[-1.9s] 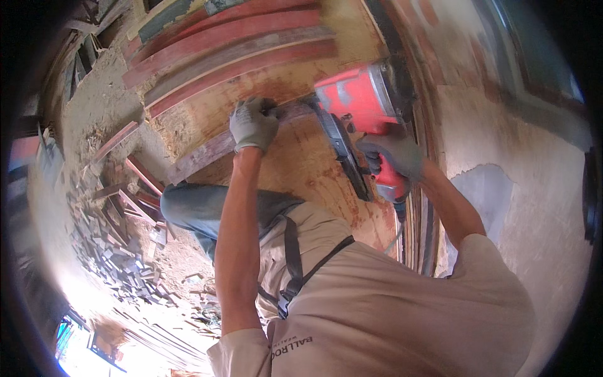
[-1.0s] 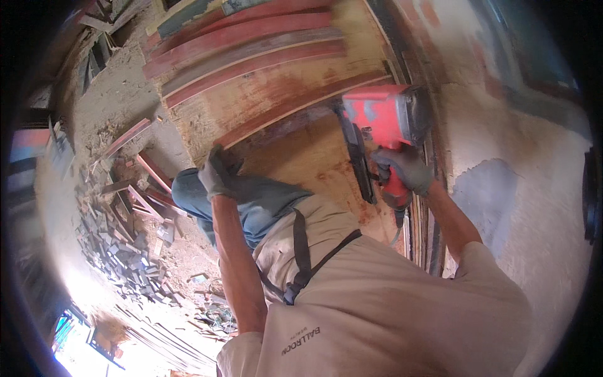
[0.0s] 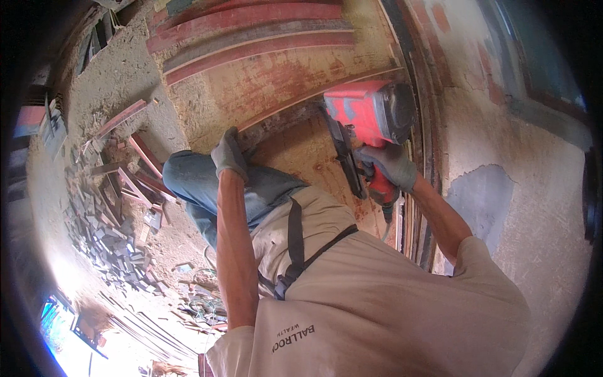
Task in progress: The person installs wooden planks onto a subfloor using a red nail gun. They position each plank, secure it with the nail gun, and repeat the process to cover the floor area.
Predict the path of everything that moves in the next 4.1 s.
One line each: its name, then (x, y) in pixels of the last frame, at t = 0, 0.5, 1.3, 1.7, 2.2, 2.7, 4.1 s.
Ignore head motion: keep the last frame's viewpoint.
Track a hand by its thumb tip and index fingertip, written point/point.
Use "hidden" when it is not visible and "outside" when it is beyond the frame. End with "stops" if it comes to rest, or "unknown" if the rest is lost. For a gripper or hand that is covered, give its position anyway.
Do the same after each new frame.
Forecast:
red pneumatic nail gun: (366, 120) (358, 125) (335, 133) (307, 138) (318, 136) (346, 150) (335, 161)
purple and red joined plank: (309, 105) (307, 105) (291, 116) (261, 134) (268, 129) (274, 109) hidden
red wooden plank: (256, 48) (256, 48) (256, 48) (256, 48) (256, 48) (256, 48) (278, 107)
gray-brown and red wooden plank: (254, 35) (254, 35) (254, 35) (254, 35) (254, 35) (254, 35) (274, 102)
left hand: (231, 129)/(234, 130) (235, 131)/(242, 131) (250, 139)/(248, 133) (250, 134)/(252, 133) (247, 132)/(253, 130) (183, 164)/(187, 160) (199, 133)/(169, 128)
right hand: (360, 149)/(361, 153) (353, 160)/(353, 159) (330, 170)/(329, 159) (308, 174)/(306, 161) (317, 173)/(316, 158) (348, 171)/(359, 143) (356, 91)/(350, 77)

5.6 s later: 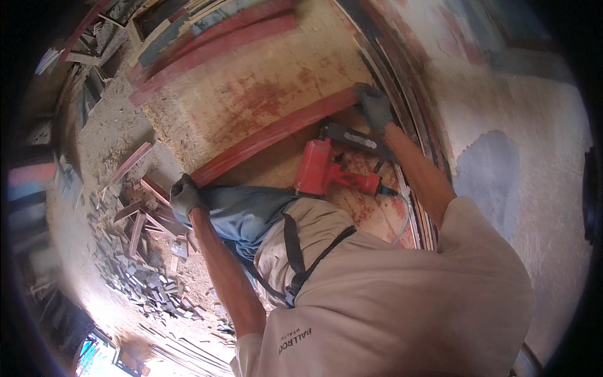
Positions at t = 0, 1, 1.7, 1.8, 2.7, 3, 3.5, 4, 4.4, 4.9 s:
red pneumatic nail gun: (325, 167) (325, 167) (325, 167) (325, 167) (325, 167) (325, 167) (332, 165) (398, 96) (392, 93) (369, 95)
left hand: (186, 176)/(187, 181) (186, 180)/(186, 179) (186, 184)/(186, 186) (187, 183)/(184, 183) (289, 130)/(280, 116) (282, 119)/(280, 117) stops
right hand: (357, 88)/(354, 86) (351, 92)/(350, 88) (348, 94)/(351, 92) (348, 94)/(351, 92) (347, 91)/(350, 91) (353, 101)/(362, 88) (342, 184)/(349, 154) (396, 122)/(397, 128) (393, 118)/(395, 128) (373, 126)/(378, 134)

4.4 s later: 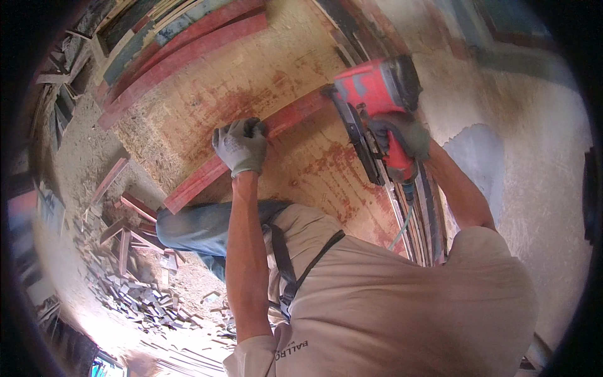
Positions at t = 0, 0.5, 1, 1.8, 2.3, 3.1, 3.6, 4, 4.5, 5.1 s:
red pneumatic nail gun: (375, 97) (351, 102) (332, 110) (335, 124) (339, 130) (316, 136) (276, 158) (275, 162) (264, 169) (302, 145)
red wooden plank: (247, 139) (241, 146) (238, 152) (245, 140) (274, 128) (262, 121) (269, 105) (272, 102) (268, 106) (198, 161)
gray-brown and red wooden plank: hidden hidden hidden (241, 132) (269, 120) (256, 113) hidden hidden hidden (188, 152)
left hand: (258, 125)/(255, 123) (257, 124)/(255, 122) (256, 125)/(254, 123) (168, 187)/(171, 199) (200, 173)/(205, 170) (203, 176)/(202, 169) (222, 169)/(224, 164) (218, 168)/(221, 161) (220, 164)/(224, 157) (145, 248)/(146, 238)
right hand: (375, 120)/(377, 130) (355, 131)/(361, 139) (337, 140)/(343, 150) (339, 146)/(343, 155) (342, 156)/(346, 165) (322, 159)/(327, 172) (291, 178)/(293, 176) (292, 178)/(293, 175) (282, 185)/(284, 179) (315, 160)/(319, 134)

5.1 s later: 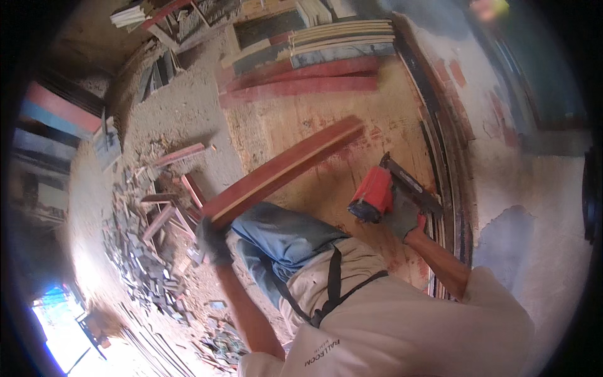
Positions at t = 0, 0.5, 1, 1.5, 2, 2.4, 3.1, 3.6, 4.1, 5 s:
red wooden plank: (287, 174) (176, 203) hidden hidden hidden hidden hidden hidden hidden hidden
gray-brown and red wooden plank: (282, 163) (171, 203) hidden hidden hidden hidden hidden hidden hidden hidden
faded red wooden plank: (297, 88) (297, 88) (297, 119) (331, 155) (338, 156) (345, 167) (334, 163) (332, 167) stops
dark red wooden plank: (300, 74) (300, 74) (297, 115) (329, 149) (335, 146) (322, 152) (333, 154) (331, 159) stops
left hand: (206, 221)/(209, 214) (192, 265)/(200, 259) (219, 221)/(209, 217) (253, 171)/(242, 170) (249, 171)/(239, 170) (248, 178)/(237, 164) (241, 185)/(240, 175) (248, 184)/(240, 179) (251, 184)/(242, 180) (246, 187)/(242, 185)
right hand: (382, 208)/(391, 188) (339, 94)/(337, 63) (344, 119)/(343, 111) (388, 144)/(397, 127) (401, 145)/(404, 137) (425, 147)/(422, 145) (410, 145)/(406, 143) (407, 144)/(405, 142) (405, 145)/(403, 143) (400, 147)/(400, 145)

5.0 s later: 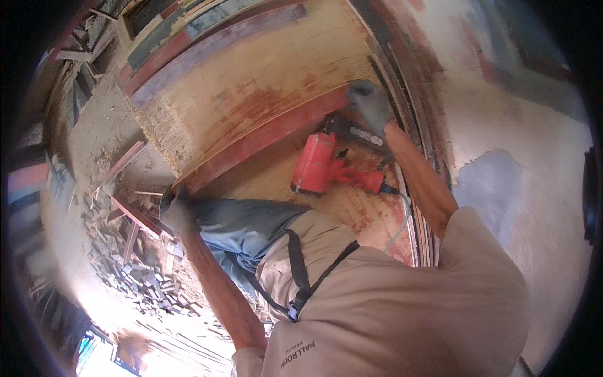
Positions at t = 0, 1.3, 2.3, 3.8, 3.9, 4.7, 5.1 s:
red pneumatic nail gun: (324, 163) (324, 163) (324, 163) (324, 163) (324, 163) (394, 143) (400, 96)
left hand: (182, 185)/(179, 183) (177, 189)/(179, 191) (178, 190)/(179, 193) (278, 123)/(273, 114) (276, 120)/(273, 114) stops
right hand: (349, 90)/(349, 87) (350, 94)/(351, 88) (347, 93)/(348, 90) (347, 90)/(350, 91) (348, 89)/(351, 90) (389, 166)/(389, 148) (398, 125)/(402, 133)

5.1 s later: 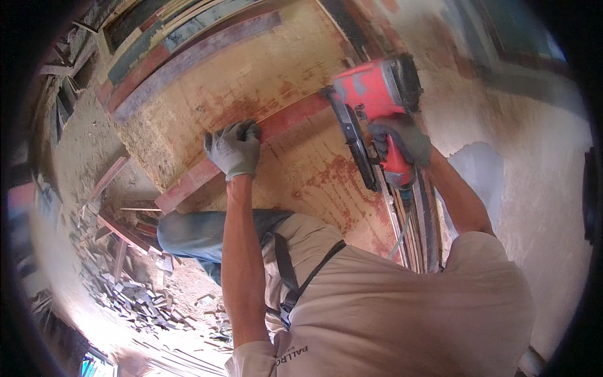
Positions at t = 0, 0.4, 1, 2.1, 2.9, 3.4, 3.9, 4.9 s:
red pneumatic nail gun: (374, 98) (376, 96) (347, 106) (333, 124) (330, 144) (322, 149) (299, 159) (275, 174)
faded red wooden plank: (241, 146) (241, 146) (237, 149) (236, 147) (272, 136) (278, 133) (265, 136) (248, 156)
dark red wooden plank: hidden hidden hidden hidden (267, 126) (273, 125) (260, 129) (242, 150)
left hand: (252, 126)/(251, 123) (252, 127)/(251, 123) (253, 126)/(251, 123) (160, 183)/(154, 199) (210, 185)/(207, 180) (224, 185)/(214, 177) (211, 179)/(210, 177) (210, 177)/(218, 175)
right hand: (374, 126)/(378, 133) (374, 126)/(382, 133) (351, 139)/(358, 146) (336, 152)/(345, 163) (334, 173)/(338, 184) (320, 173)/(326, 185) (307, 184)/(315, 194) (287, 198)/(296, 204)

